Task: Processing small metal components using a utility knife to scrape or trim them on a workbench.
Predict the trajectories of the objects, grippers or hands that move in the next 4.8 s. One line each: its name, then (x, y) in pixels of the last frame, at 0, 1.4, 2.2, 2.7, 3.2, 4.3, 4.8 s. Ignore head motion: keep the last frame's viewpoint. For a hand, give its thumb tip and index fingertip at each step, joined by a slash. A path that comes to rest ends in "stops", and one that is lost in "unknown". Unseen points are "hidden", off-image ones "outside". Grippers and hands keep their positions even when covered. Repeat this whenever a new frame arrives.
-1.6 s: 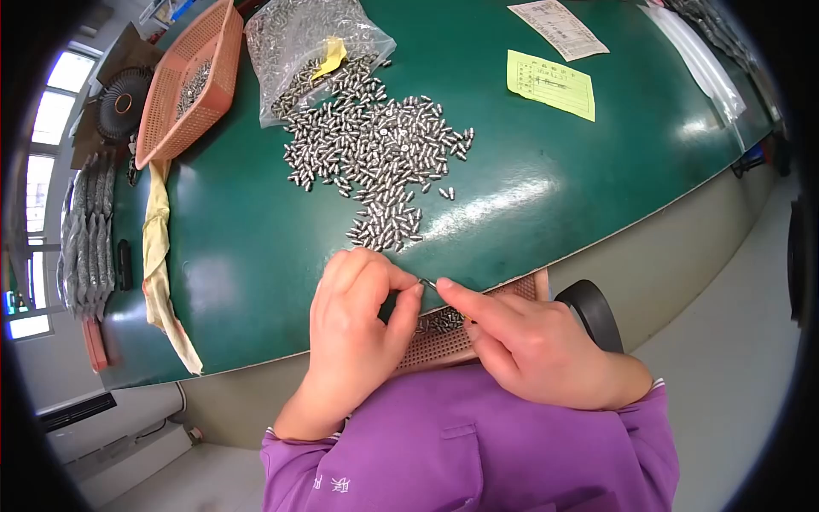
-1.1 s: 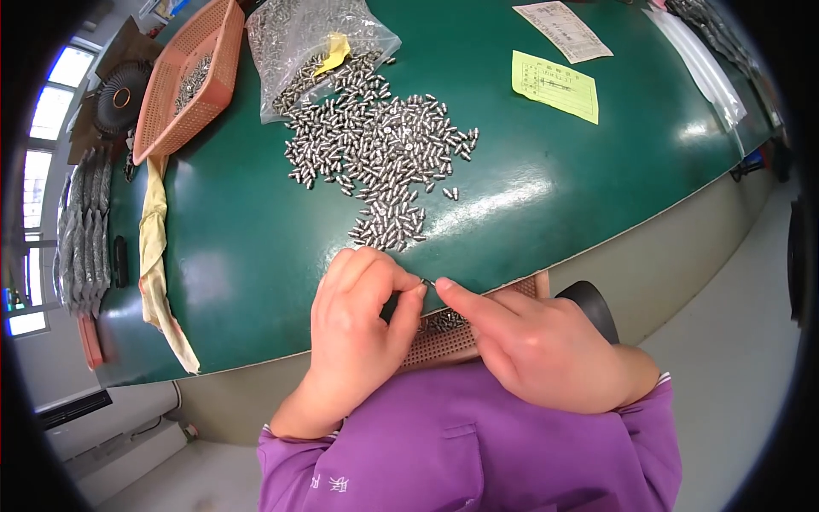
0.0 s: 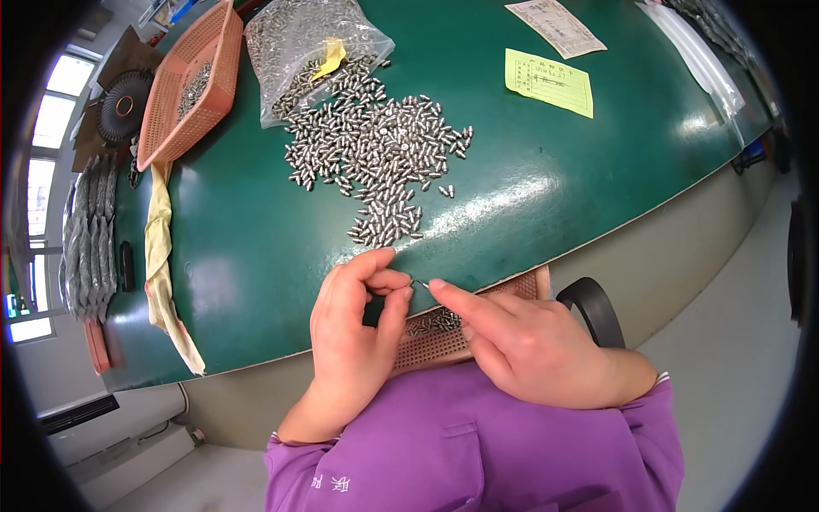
yellow utility knife: (429, 288) (456, 307) (454, 305) (457, 299) (453, 303) (459, 302) (453, 305)
small bullet-shaped metal piece: hidden hidden hidden (395, 259) (409, 277) hidden hidden
left hand: (400, 293)/(388, 256) (405, 287)/(397, 286) (407, 294)/(400, 288) (387, 268)/(378, 260) (395, 284)/(394, 274) (385, 279)/(375, 266) (386, 282)/(386, 277)

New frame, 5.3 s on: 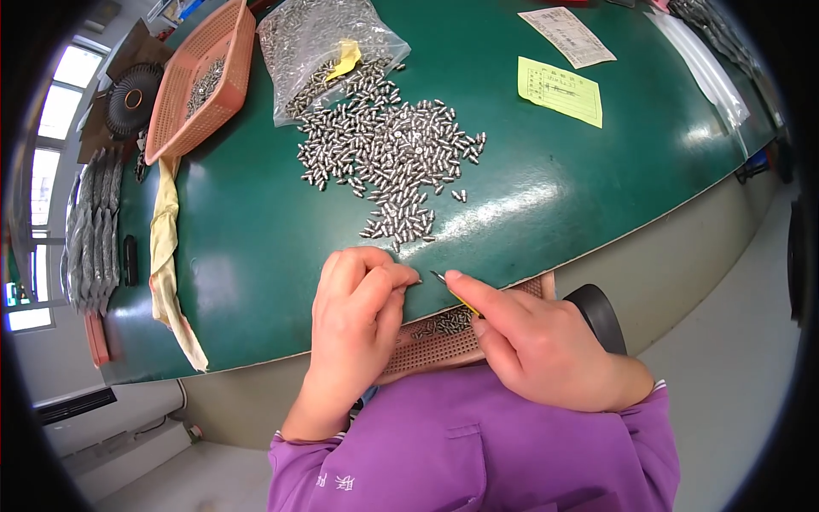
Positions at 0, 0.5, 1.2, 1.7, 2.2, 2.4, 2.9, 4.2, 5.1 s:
yellow utility knife: (462, 301) (457, 313) (431, 293) (461, 310) (461, 311) (451, 314) (421, 296) (431, 288) (462, 307)
small bullet-shaped metal piece: hidden hidden hidden (366, 244) (373, 265) (409, 294) (412, 294) hidden hidden
left hand: (395, 285)/(406, 278) (407, 294)/(406, 279) (408, 295)/(400, 295) (405, 320)/(400, 309) (362, 270)/(359, 263) (401, 301)/(394, 295) (400, 300)/(391, 297) (406, 288)/(396, 293) (360, 256)/(357, 250)
right hand: (483, 324)/(451, 277) (474, 337)/(448, 286) (477, 340)/(443, 292) (480, 336)/(451, 284) (484, 335)/(456, 284) (471, 338)/(442, 287) (463, 345)/(434, 290) (468, 335)/(444, 283) (482, 333)/(456, 282)

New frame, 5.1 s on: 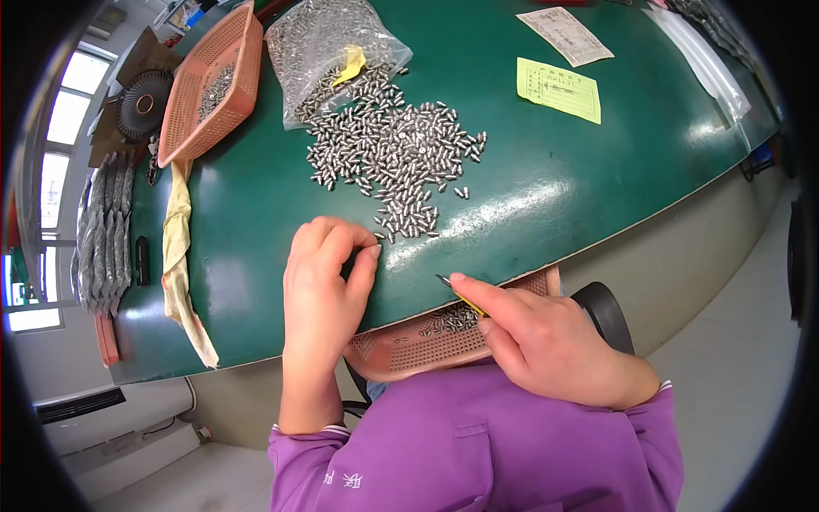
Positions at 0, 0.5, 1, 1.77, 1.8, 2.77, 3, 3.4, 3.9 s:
yellow utility knife: (467, 302) (436, 286) (433, 285) (460, 299) (461, 298) (430, 284) (426, 284) (459, 304) (430, 284)
small bullet-shaped metal piece: (379, 243) (423, 282) (423, 284) hidden hidden hidden hidden hidden hidden
small bullet-shaped metal piece: hidden (375, 237) (375, 237) (399, 275) (399, 274) (419, 281) (419, 283) hidden hidden
small bullet-shaped metal piece: hidden (386, 243) (386, 243) (386, 243) (386, 243) (386, 243) (386, 243) (383, 246) (416, 280)
left hand: (368, 254)/(365, 248) (411, 289)/(402, 290) (414, 296)/(406, 296) (386, 281)/(387, 274) (389, 282)/(390, 275) (410, 288)/(403, 287) (407, 290)/(401, 284) (377, 258)/(376, 247) (407, 287)/(398, 288)
right hand: (487, 328)/(461, 277) (472, 333)/(449, 281) (479, 333)/(449, 278) (479, 323)/(453, 272) (479, 324)/(453, 272) (467, 332)/(443, 276) (473, 334)/(443, 280) (479, 329)/(453, 280) (468, 334)/(445, 280)

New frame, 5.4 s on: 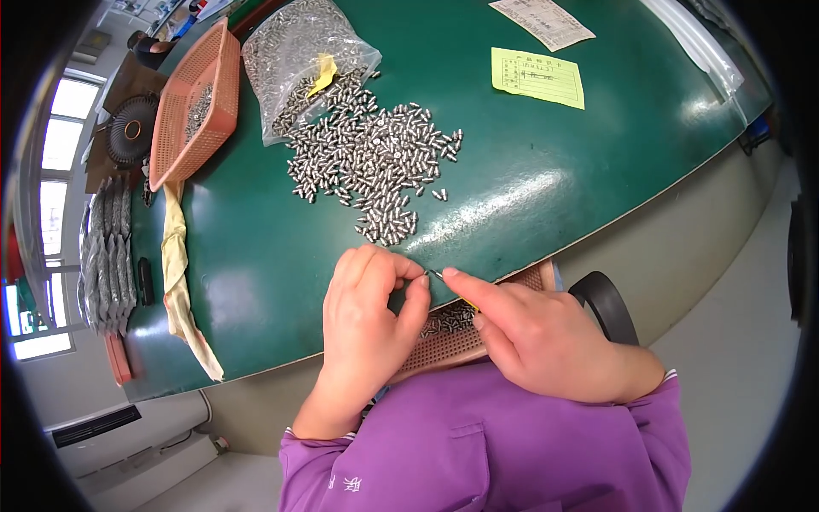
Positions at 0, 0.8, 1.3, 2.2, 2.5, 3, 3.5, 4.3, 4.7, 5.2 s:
yellow utility knife: (463, 301) (464, 296) (459, 297) (455, 298) (461, 300) (424, 283) (422, 286) (446, 303) (453, 304) (420, 287)
small bullet-shaped metal piece: hidden hidden (418, 269) (429, 302) hidden hidden hidden hidden hidden hidden
small bullet-shaped metal piece: hidden hidden hidden hidden (383, 246) (407, 280) (409, 282) hidden hidden hidden
small bullet-shaped metal piece: hidden hidden hidden hidden hidden (374, 244) (374, 244) (374, 244) (387, 253) (405, 282)
left hand: (419, 281)/(410, 280) (408, 290)/(401, 281) (407, 276)/(402, 270) (415, 303)/(413, 291) (389, 255)/(376, 246) (399, 289)/(387, 261) (402, 292)/(386, 255) (391, 295)/(376, 263) (382, 268)/(374, 265) (393, 291)/(388, 288)
right hand: (485, 321)/(452, 273) (482, 320)/(456, 272) (482, 319)/(448, 272) (476, 322)/(448, 271) (481, 322)/(455, 274) (471, 328)/(439, 281) (464, 333)/(433, 282) (468, 325)/(435, 274) (477, 327)/(440, 277) (467, 333)/(430, 282)

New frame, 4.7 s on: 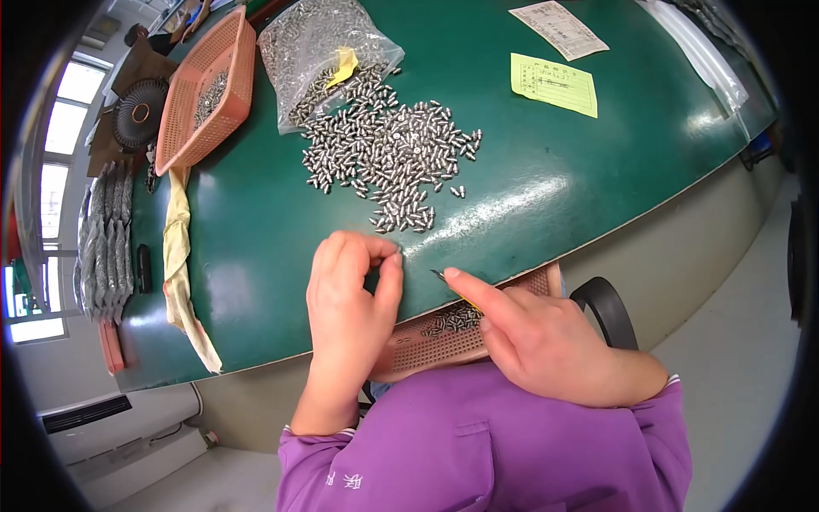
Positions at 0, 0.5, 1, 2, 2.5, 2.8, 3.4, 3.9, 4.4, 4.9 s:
yellow utility knife: (465, 301) (432, 283) (428, 279) (459, 271) (437, 279) (523, 245) (511, 274) (460, 288) (453, 288) (449, 288)
small bullet-shaped metal piece: (399, 248) (417, 278) (417, 276) (392, 275) (394, 275) hidden hidden hidden hidden hidden
small bullet-shaped metal piece: hidden hidden hidden hidden hidden hidden (390, 229) (415, 273) (419, 274) (423, 273)
left hand: (392, 264)/(386, 260) (403, 287)/(399, 283) (406, 286)/(399, 281) (385, 280)/(349, 233) (386, 281)/(362, 233) (415, 309)/(418, 298) (384, 236)/(373, 238) (401, 277)/(403, 273) (410, 284)/(402, 270) (412, 283)/(405, 278)
right hand: (486, 326)/(454, 273) (476, 331)/(443, 278) (479, 329)/(444, 276) (481, 294)/(444, 243) (475, 296)/(437, 249) (517, 262)/(504, 198) (512, 292)/(492, 237) (491, 316)/(458, 269) (494, 321)/(457, 274) (484, 324)/(454, 270)

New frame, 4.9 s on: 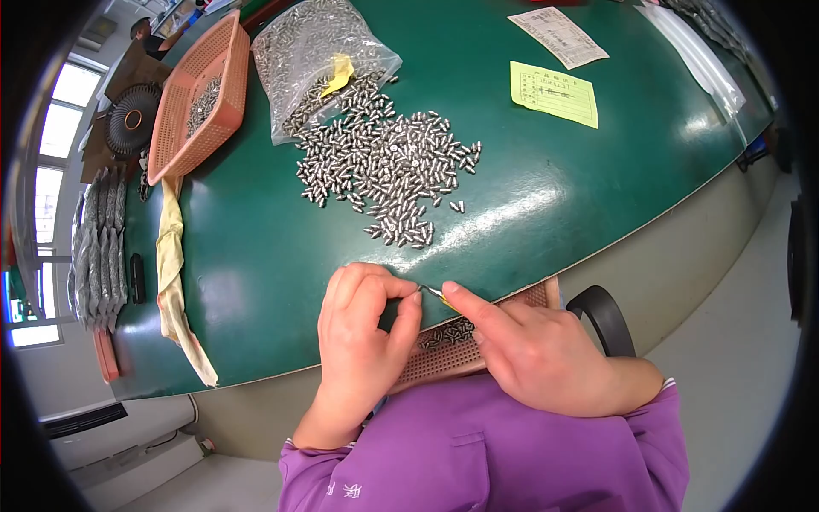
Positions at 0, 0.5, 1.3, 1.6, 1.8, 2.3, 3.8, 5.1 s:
yellow utility knife: (448, 303) (435, 295) (468, 303) (476, 302) (474, 308) (440, 294) stops
small bullet-shaped metal piece: hidden hidden (376, 232) (375, 274) (388, 279) (425, 293) (427, 303) hidden
left hand: (410, 298)/(403, 294) (411, 297)/(404, 296) (365, 241)/(357, 238) (372, 277)/(369, 266) (405, 297)/(401, 286) (410, 302)/(406, 291) (415, 309)/(407, 306) (415, 302)/(409, 295)
right hand: (483, 339)/(453, 286) (484, 342)/(450, 287) (495, 330)/(463, 280) (496, 327)/(472, 271) (492, 334)/(468, 274) (485, 342)/(450, 290) stops

